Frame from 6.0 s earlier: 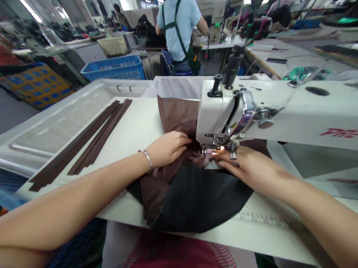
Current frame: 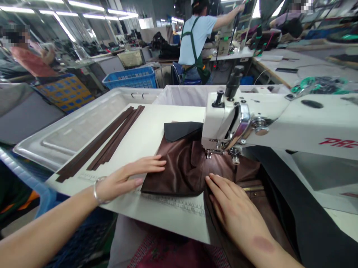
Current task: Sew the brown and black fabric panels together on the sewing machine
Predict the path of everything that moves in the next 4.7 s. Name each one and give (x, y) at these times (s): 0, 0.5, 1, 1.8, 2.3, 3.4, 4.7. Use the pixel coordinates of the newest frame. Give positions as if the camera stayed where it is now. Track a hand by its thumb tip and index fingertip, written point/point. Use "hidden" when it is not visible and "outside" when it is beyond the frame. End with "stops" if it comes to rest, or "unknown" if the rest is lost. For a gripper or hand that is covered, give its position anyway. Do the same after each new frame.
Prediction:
brown and black fabric panel assembly: (224, 175) (224, 177) (221, 175) (221, 191) (219, 190) (217, 171) (212, 174)
left hand: (156, 175)/(175, 168) (183, 235)/(189, 234) (199, 189)/(200, 164) (197, 224)/(204, 212) (201, 243)/(210, 221) (197, 213)/(211, 190) (200, 234)/(201, 228)
right hand: (216, 196)/(207, 178) (221, 206)/(196, 191) unknown

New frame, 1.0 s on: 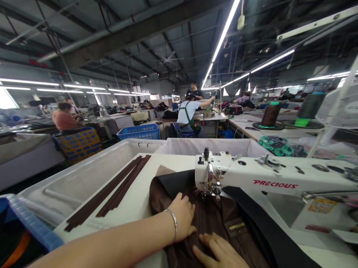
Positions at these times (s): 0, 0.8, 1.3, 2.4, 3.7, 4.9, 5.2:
brown and black fabric panel assembly: (215, 217) (212, 230) (210, 228) (206, 210) (205, 214) (201, 200) (201, 194)
left hand: (199, 233)/(198, 208) (198, 260)/(204, 253) outside/(210, 263) (199, 260)/(209, 233) outside (200, 247)/(205, 247) (200, 233)/(205, 232)

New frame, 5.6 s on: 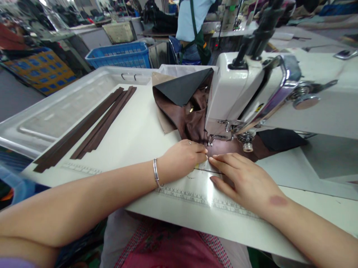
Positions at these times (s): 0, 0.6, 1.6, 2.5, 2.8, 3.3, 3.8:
brown and black fabric panel assembly: (204, 127) (197, 112) (171, 119) (149, 143) (146, 145) (145, 149) (145, 149)
short brown fabric strip: hidden hidden hidden hidden outside (309, 207) (212, 172)
left hand: (201, 163)/(207, 161) (203, 147)/(206, 148) (172, 152)/(171, 153) (178, 161)/(192, 146) (181, 162)/(193, 147) (215, 177)/(218, 175) (218, 173)/(218, 176)
right hand: (216, 179)/(211, 163) (215, 166)/(212, 151) (215, 168)/(208, 151) outside outside (339, 266)/(326, 251) (206, 239)/(192, 229)

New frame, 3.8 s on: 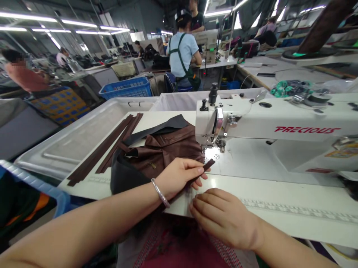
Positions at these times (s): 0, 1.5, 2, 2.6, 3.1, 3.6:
short brown fabric strip: (204, 169) (202, 154) (202, 154) hidden hidden hidden
left hand: (206, 168)/(208, 172) (199, 155)/(203, 155) (200, 157)/(203, 157) (200, 157)/(204, 157) (199, 155)/(204, 157) (199, 151)/(203, 155)
right hand: (203, 213)/(193, 208) (212, 162)/(206, 157) stops

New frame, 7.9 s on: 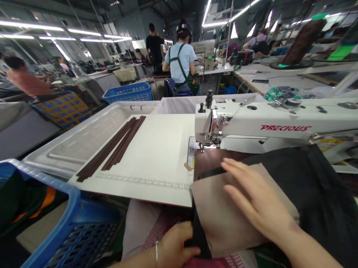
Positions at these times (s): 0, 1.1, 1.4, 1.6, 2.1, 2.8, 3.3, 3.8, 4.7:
brown and black fabric panel assembly: (260, 197) hidden hidden hidden hidden (246, 181) (244, 183) (237, 180) (238, 180)
long brown fabric strip: hidden (128, 138) (129, 139) (126, 141) (144, 159) (191, 203) (203, 193) (203, 190) (206, 189)
left hand: (206, 257)/(204, 244) (126, 148)/(123, 147) (122, 150)/(119, 151) (120, 148)/(117, 149) (148, 162)/(137, 165) (189, 165)/(196, 160) (198, 173)/(206, 166) (197, 171)/(205, 163) (200, 169)/(206, 161)

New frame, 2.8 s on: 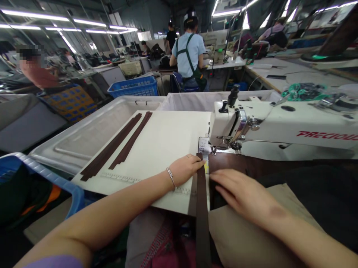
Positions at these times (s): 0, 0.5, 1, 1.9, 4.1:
brown and black fabric panel assembly: (274, 197) (267, 196) (257, 192) (258, 192) (297, 241)
long brown fabric strip: (202, 212) (216, 202) (216, 199) (219, 197) (214, 236)
left hand: (199, 169)/(208, 164) (210, 179)/(219, 171) (209, 176)/(217, 168) (211, 174)/(219, 166) (237, 257)/(238, 255)
right hand: (221, 189)/(209, 178) (221, 181)/(219, 159) (220, 181)/(219, 159) (221, 179)/(220, 157) outside

